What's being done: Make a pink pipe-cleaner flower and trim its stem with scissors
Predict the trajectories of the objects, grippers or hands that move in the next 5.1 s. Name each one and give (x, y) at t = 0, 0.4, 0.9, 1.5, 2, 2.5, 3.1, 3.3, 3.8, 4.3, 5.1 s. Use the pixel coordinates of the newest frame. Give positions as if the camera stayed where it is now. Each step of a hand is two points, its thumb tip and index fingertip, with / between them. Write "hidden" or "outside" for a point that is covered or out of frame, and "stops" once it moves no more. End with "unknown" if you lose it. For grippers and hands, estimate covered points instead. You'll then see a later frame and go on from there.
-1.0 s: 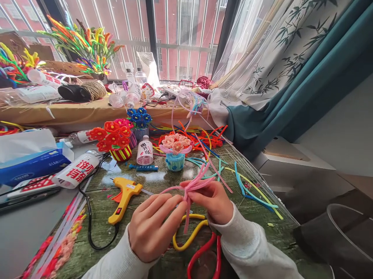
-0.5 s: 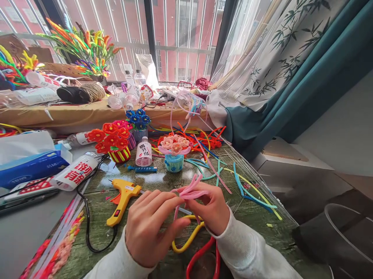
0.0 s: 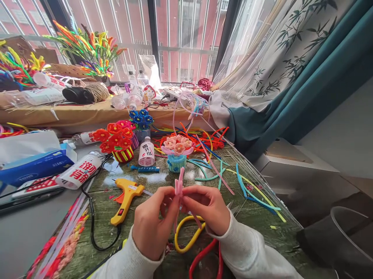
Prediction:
pink pipe-cleaner flower: (178, 192) (185, 190) (186, 193) (187, 195) (187, 193) (179, 193) (177, 192) (179, 194) (183, 195) (179, 198) (179, 201)
left hand: (177, 197)/(179, 196) (180, 200)/(184, 200) (181, 201)/(184, 200) (181, 202)/(185, 200) (181, 202)/(184, 196) (171, 195)/(172, 193) (174, 194)/(172, 194) (177, 197)/(175, 197) (179, 194)/(175, 195) (179, 199)/(179, 201) (177, 198)/(175, 201)
right hand: (181, 201)/(176, 197) (184, 194)/(185, 193) (185, 199)/(185, 201) (182, 200)/(185, 190) (183, 197)/(183, 193) (189, 189)/(186, 187) (189, 191)/(191, 176) (184, 195)/(184, 194) (192, 189)/(188, 193) (179, 203)/(179, 199) (177, 207)/(176, 203)

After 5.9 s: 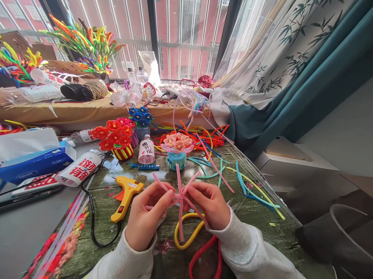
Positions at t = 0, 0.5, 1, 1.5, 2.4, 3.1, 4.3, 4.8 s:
pink pipe-cleaner flower: (181, 197) (186, 195) (183, 195) (175, 194) (173, 185) (176, 189) (173, 190) (173, 193)
left hand: (176, 191)/(175, 193) (189, 202)/(185, 199) (188, 200)/(185, 195) (178, 195)/(176, 195) (173, 190)/(173, 187) (177, 196)/(177, 198) (172, 195)/(168, 205) (171, 196)/(168, 206)
right hand: (189, 189)/(182, 196) (189, 187)/(185, 192) (189, 189)/(187, 190) (189, 188)/(188, 187) (173, 187)/(169, 188) (176, 185)/(177, 192) (174, 190)/(174, 193) (172, 193)/(172, 193)

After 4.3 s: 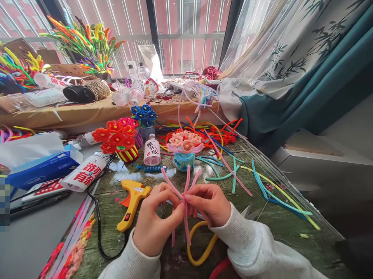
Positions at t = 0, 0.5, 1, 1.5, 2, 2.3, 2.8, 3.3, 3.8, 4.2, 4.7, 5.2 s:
left hand: (183, 203)/(179, 215) (181, 204)/(179, 215) (182, 198)/(180, 205) (180, 199)/(177, 209) (179, 202)/(178, 209) (182, 200)/(180, 210) (181, 201)/(178, 211) (181, 204)/(178, 214) (181, 203)/(179, 214) (186, 197)/(185, 199) stops
right hand: (184, 198)/(185, 200) (183, 202)/(182, 201) (185, 199)/(182, 193) (184, 198)/(182, 197) (186, 195)/(181, 195) (185, 198)/(182, 196) (183, 200)/(181, 199) (185, 201)/(183, 201) (184, 203)/(183, 201) (187, 194)/(187, 193) (184, 199)/(186, 197) (185, 200)/(186, 199)

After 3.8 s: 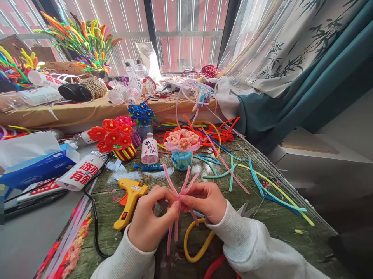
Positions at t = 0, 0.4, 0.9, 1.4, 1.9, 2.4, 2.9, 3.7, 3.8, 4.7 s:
pink pipe-cleaner flower: (178, 198) (182, 191) (180, 194) (182, 195) (189, 204) (185, 193) (183, 195) (185, 193) (184, 193) (187, 195)
left hand: (178, 201)/(176, 212) (182, 195)/(181, 198) (183, 197)/(182, 197) (179, 198)/(182, 198) (176, 223)/(188, 211) (184, 195)/(184, 203) (183, 200)/(182, 201) (175, 190)/(177, 201) (175, 189)/(180, 208) (186, 201)/(186, 203)
right hand: (179, 201)/(180, 199) (183, 192)/(183, 191) (180, 197)/(182, 195) (181, 199)/(183, 197) (186, 205)/(188, 210) (183, 196)/(186, 194) (180, 202)/(185, 200) (184, 193)/(187, 194) stops

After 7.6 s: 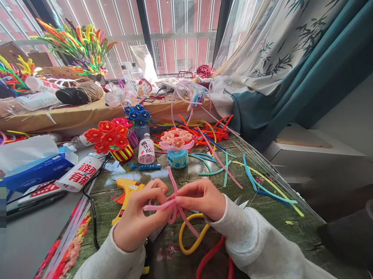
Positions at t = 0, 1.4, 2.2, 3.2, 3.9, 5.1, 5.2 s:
left hand: (175, 204)/(166, 221) (171, 194)/(171, 201) (175, 195)/(174, 200) (178, 187)/(176, 188) (176, 192)/(170, 204) (178, 201)/(178, 203) (178, 203)/(177, 203)
right hand: (176, 203)/(168, 202) (173, 200)/(171, 189) (176, 201)/(179, 197) (174, 211)/(173, 205) (176, 202)/(178, 197) (177, 205)/(173, 184) (178, 207)/(172, 186)

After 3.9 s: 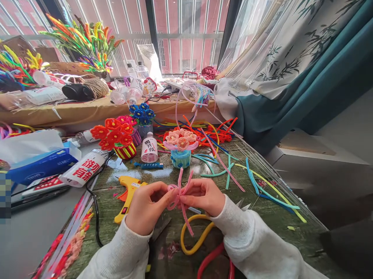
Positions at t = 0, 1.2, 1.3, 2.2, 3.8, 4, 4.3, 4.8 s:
pink pipe-cleaner flower: (178, 197) (180, 200) (181, 200) (186, 202) (194, 208) (195, 203) (188, 195) (190, 203)
left hand: (180, 191)/(173, 203) (182, 201)/(181, 202) (182, 203)/(181, 202) (177, 201)/(187, 202) (178, 223)/(198, 214) unknown
right hand: (180, 202)/(182, 197) (181, 204)/(176, 183) (182, 207)/(175, 185) (190, 206)/(179, 190) (199, 213)/(178, 197) (199, 210)/(180, 187) (188, 200)/(181, 174) (190, 210)/(177, 183)

